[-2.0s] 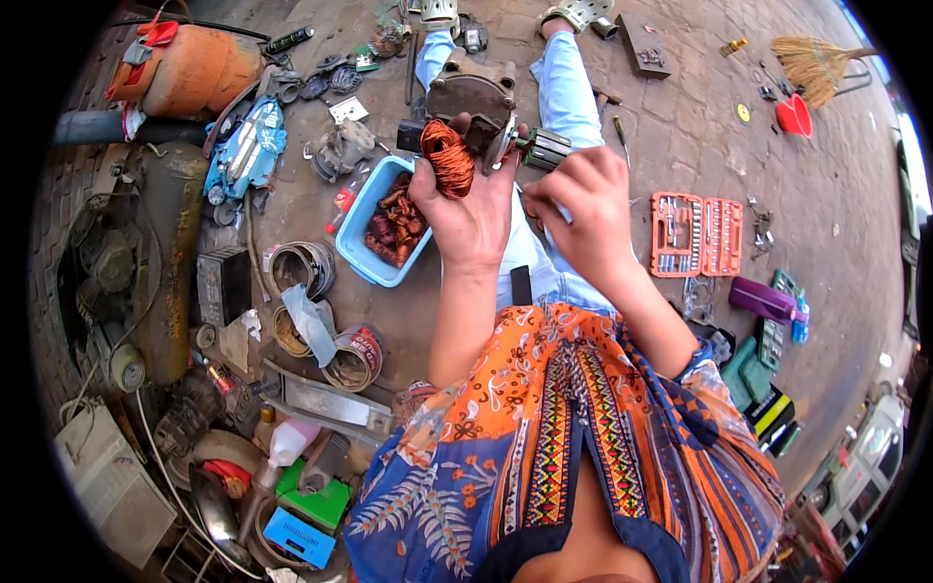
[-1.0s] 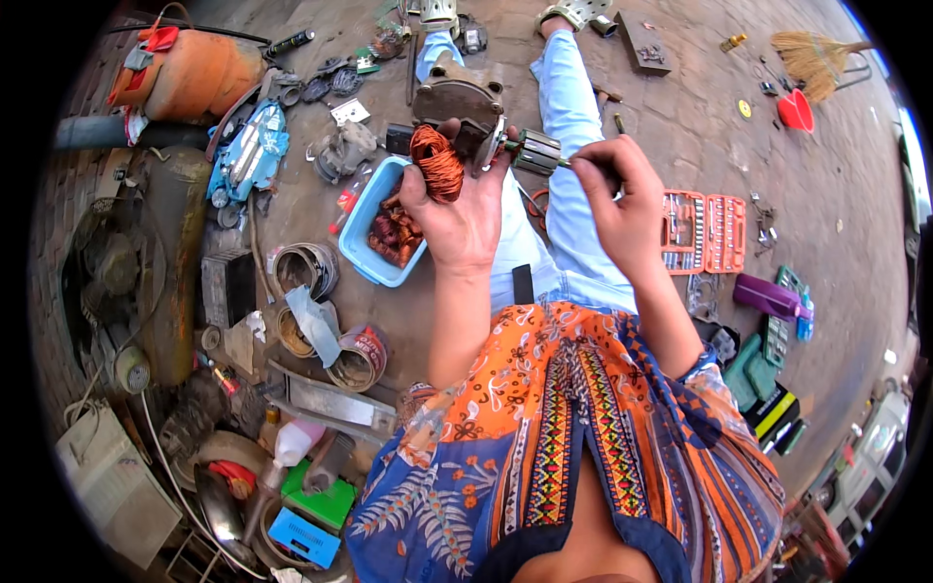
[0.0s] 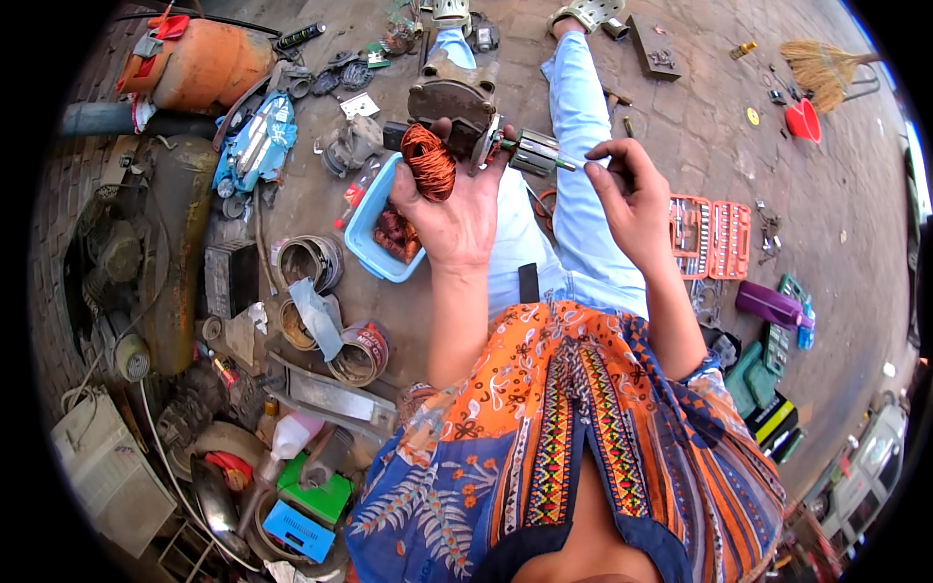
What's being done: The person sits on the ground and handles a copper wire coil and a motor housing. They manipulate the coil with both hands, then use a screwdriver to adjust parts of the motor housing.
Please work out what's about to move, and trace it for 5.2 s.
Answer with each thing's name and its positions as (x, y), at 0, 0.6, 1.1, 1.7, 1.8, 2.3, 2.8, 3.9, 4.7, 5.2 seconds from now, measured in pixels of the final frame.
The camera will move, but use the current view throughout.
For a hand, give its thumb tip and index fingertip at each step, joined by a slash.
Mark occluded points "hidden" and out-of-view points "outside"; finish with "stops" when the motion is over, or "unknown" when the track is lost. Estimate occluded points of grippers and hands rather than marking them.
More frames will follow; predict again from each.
copper wire coil: (429, 162) (402, 165) (430, 164) (420, 163) (410, 165) (432, 162) (440, 153) (443, 155) (433, 160) (395, 165)
metal motor housing with armature: (468, 117) (440, 116) (472, 119) (462, 121) (448, 118) (473, 117) (482, 110) (484, 114) (472, 119) (433, 117)
left hand: (388, 169)/(432, 120) (370, 169)/(400, 124) (390, 169)/(435, 122) (385, 167)/(420, 124) (375, 169)/(412, 124) (391, 167)/(439, 121) (404, 153)/(442, 114) (410, 155)/(438, 121) (401, 162)/(432, 121) (367, 167)/(396, 125)
right hand: (589, 169)/(595, 156) (627, 197)/(632, 199) (578, 179)/(583, 167) (572, 224)/(567, 215) (608, 212)/(606, 208) (589, 185)/(589, 165) (582, 216)/(589, 215) (564, 222)/(568, 215) (603, 171)/(606, 169) (642, 196)/(646, 193)

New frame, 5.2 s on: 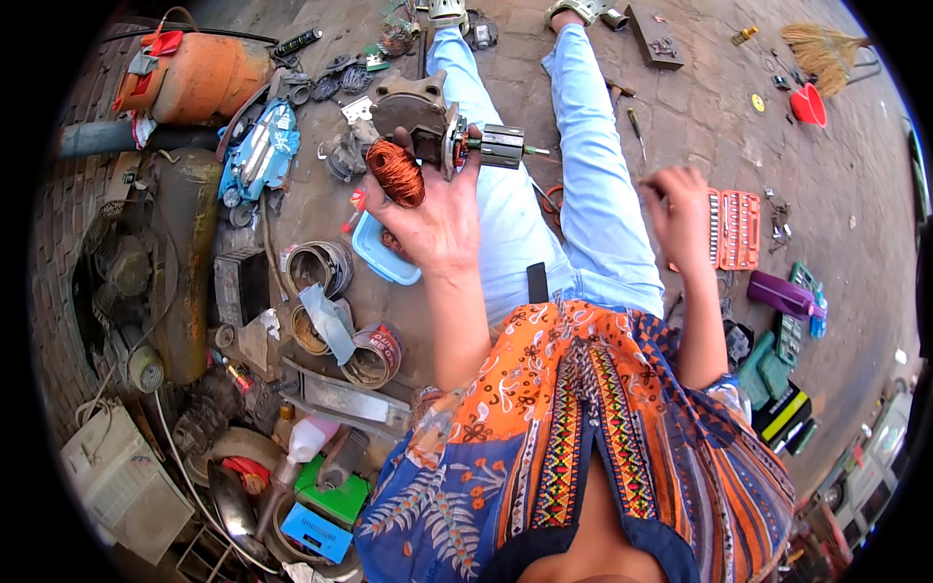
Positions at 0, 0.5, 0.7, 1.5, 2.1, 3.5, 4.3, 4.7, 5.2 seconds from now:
copper wire coil: (395, 173) (423, 168) (440, 165) (425, 167) (415, 172) (436, 161) (413, 167) (441, 167) (419, 169)
metal motor housing with armature: (430, 124) (459, 116) (480, 116) (464, 118) (456, 121) (478, 112) (453, 118) (482, 123) (459, 119)
left hand: (366, 178)/(394, 133) (383, 175)/(418, 130) (403, 168)/(433, 122) (388, 170)/(419, 126) (378, 180)/(406, 132) (397, 164)/(430, 120) (380, 171)/(410, 131) (403, 171)/(433, 128) (386, 170)/(416, 129)
right hand: (648, 193)/(652, 190) (607, 162)/(610, 162) (548, 182)/(559, 176) (578, 183)/(574, 172) (630, 195)/(634, 191) (585, 172)/(573, 156) (656, 175)/(655, 163) (601, 167)/(601, 161) (648, 195)/(648, 189)

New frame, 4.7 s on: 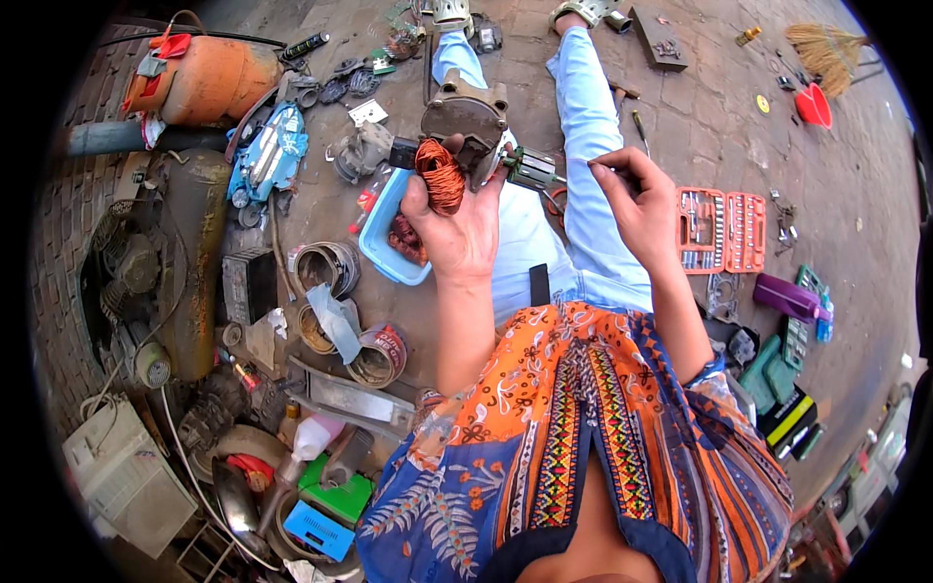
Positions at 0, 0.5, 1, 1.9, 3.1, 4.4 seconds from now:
copper wire coil: (439, 176) (418, 178) (462, 166) (463, 172) (435, 176) (475, 168)
metal motor housing with armature: (478, 133) (459, 128) (485, 120) (492, 120) (476, 128) (503, 121)
left hand: (402, 180)/(432, 138) (387, 180)/(415, 139) (438, 171)/(456, 125) (428, 186)/(473, 133) (401, 183)/(439, 132) (434, 178)/(481, 128)
right hand: (598, 174)/(598, 168) (647, 202)/(648, 195) (531, 326)/(524, 315) (541, 187)/(531, 178) (604, 155)/(596, 157) (541, 222)/(541, 212)

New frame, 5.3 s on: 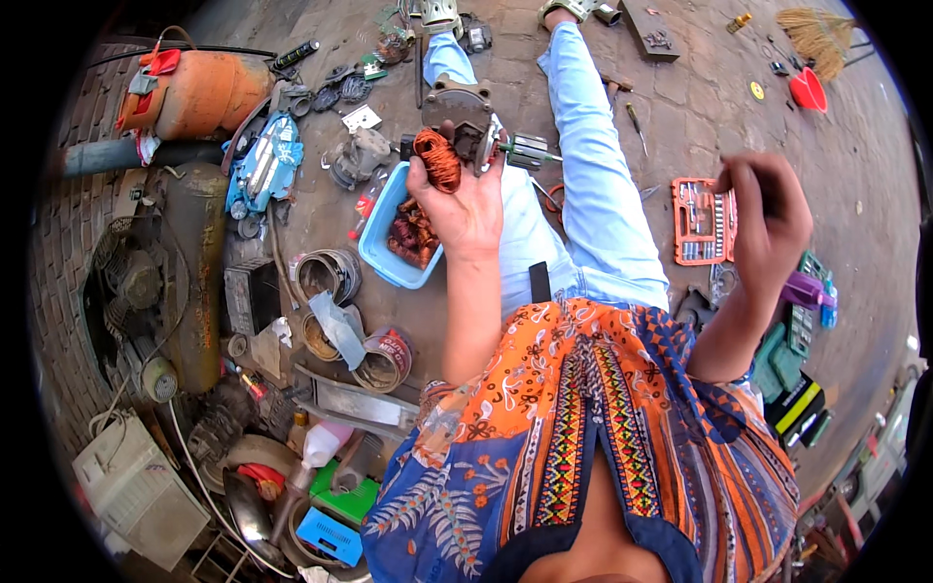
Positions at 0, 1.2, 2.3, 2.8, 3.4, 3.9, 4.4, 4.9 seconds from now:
copper wire coil: (437, 159) (503, 117) (504, 234) (537, 221) (533, 217) (591, 230) (577, 237) (524, 140)
metal motor housing with armature: (469, 124) (509, 107) (519, 136) stops
left hand: (409, 159)/(430, 128) (497, 105)/(516, 112) (513, 235)/(524, 225) (540, 211)/(551, 213) (548, 223)/(548, 209) (610, 241)/(611, 229) (570, 231)/(599, 232) (509, 119)/(549, 125)
right hand: (740, 170)/(730, 162) (676, 132)/(673, 128) (649, 159)/(648, 148) (656, 232)/(659, 228) (671, 207)/(660, 205) (705, 196)/(688, 189) (717, 175)/(705, 162) (610, 237)/(578, 242)

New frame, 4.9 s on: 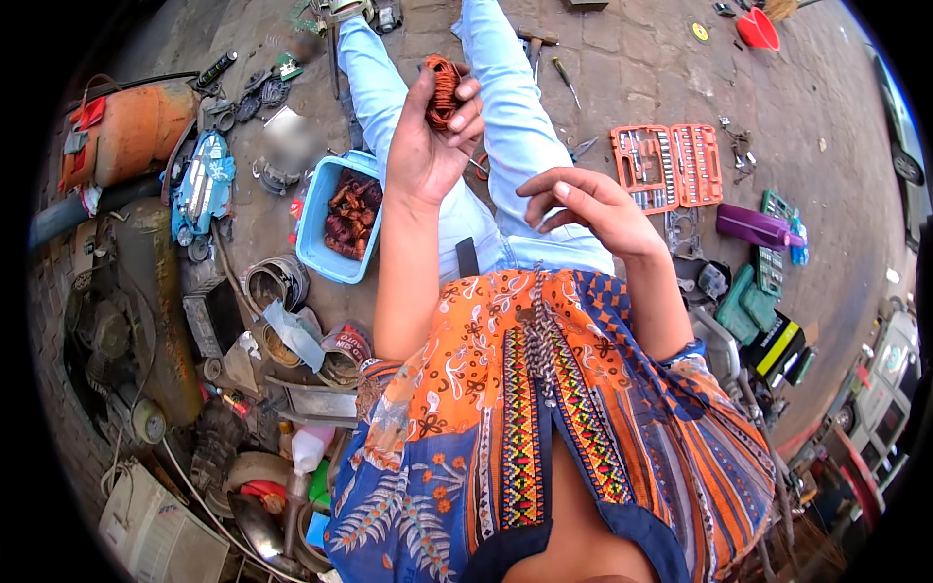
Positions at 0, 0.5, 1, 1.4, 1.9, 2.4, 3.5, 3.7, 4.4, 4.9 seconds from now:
copper wire coil: (442, 92) (491, 134) (536, 167) (531, 165) (531, 174) (493, 172) (520, 174) (522, 178) (525, 188) (526, 188)
left hand: (420, 73)/(469, 70) (470, 113)/(513, 110) (568, 180)/(567, 154) (572, 181)/(554, 149) (573, 182)/(553, 154) (539, 173)/(517, 146) (475, 136)/(552, 150) (471, 133)/(558, 158) (488, 145)/(562, 164) (489, 145)/(559, 169)
right hand: (559, 184)/(526, 193) (700, 102)/(699, 95) (693, 96)/(686, 89) (695, 99)/(685, 92) (612, 113)/(600, 88) (568, 142)/(566, 132) (574, 141)/(584, 137) (572, 144)/(582, 139) (564, 166)/(577, 157) (563, 167)/(576, 158)

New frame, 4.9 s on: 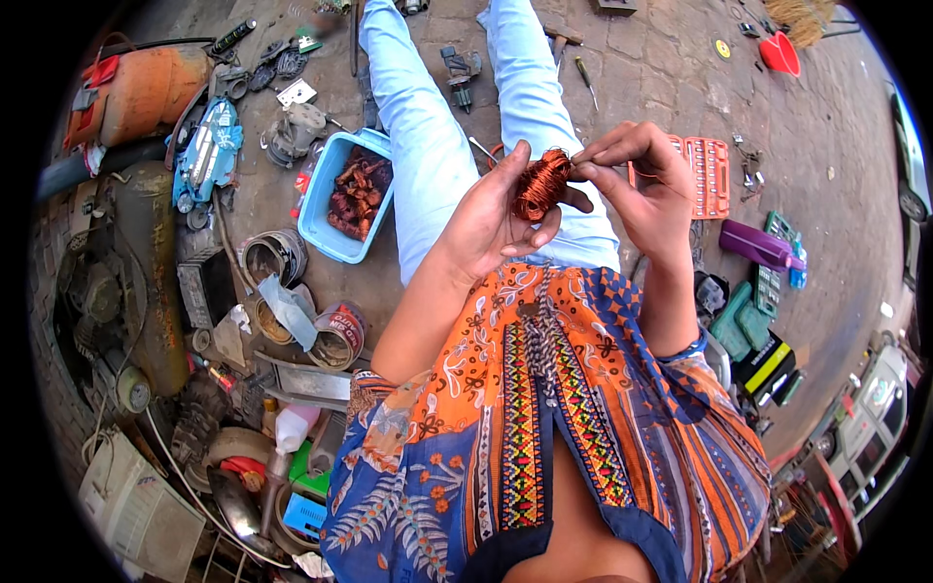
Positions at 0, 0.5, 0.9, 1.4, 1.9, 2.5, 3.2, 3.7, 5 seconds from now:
copper wire coil: (542, 185) (546, 188) (547, 194) (547, 193) (554, 193) (547, 200) (518, 154) hidden (482, 135)
left hand: (510, 137)/(577, 169) (532, 151)/(576, 179) (577, 211)/(572, 200) (566, 211)/(553, 173) (573, 206)/(551, 146) (567, 216)/(545, 142) (539, 172)/(510, 144) (552, 193)/(529, 160) (502, 143)/(481, 122)
right hand: (583, 169)/(598, 161) (570, 177)/(584, 167) (576, 196)/(588, 183) (568, 197)/(582, 182) (587, 144)/(614, 121) (561, 170)/(554, 156) (566, 190)/(570, 178) (550, 177)/(559, 166) (534, 194)/(549, 191)

